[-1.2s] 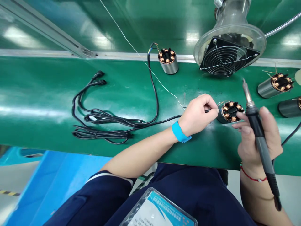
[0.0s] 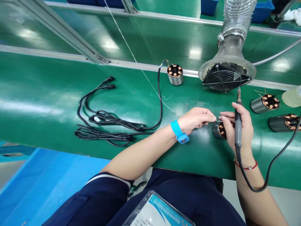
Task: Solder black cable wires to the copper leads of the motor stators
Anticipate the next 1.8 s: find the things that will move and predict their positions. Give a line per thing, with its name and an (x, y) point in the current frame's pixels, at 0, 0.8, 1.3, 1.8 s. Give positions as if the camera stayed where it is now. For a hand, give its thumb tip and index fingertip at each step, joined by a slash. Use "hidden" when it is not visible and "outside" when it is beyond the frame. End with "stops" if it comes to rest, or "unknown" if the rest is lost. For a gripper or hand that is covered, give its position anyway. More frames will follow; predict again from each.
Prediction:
soldering iron: (238, 126) (243, 127) (241, 127) (243, 130)
black power cable: (146, 133) (151, 130) (155, 130) (150, 131)
left hand: (217, 120)/(213, 121) (216, 121)/(214, 121) (220, 121)/(219, 118) (217, 125)/(213, 125)
right hand: (222, 118)/(231, 104) (223, 125)/(237, 110) (225, 125)/(235, 109) (228, 126)/(237, 111)

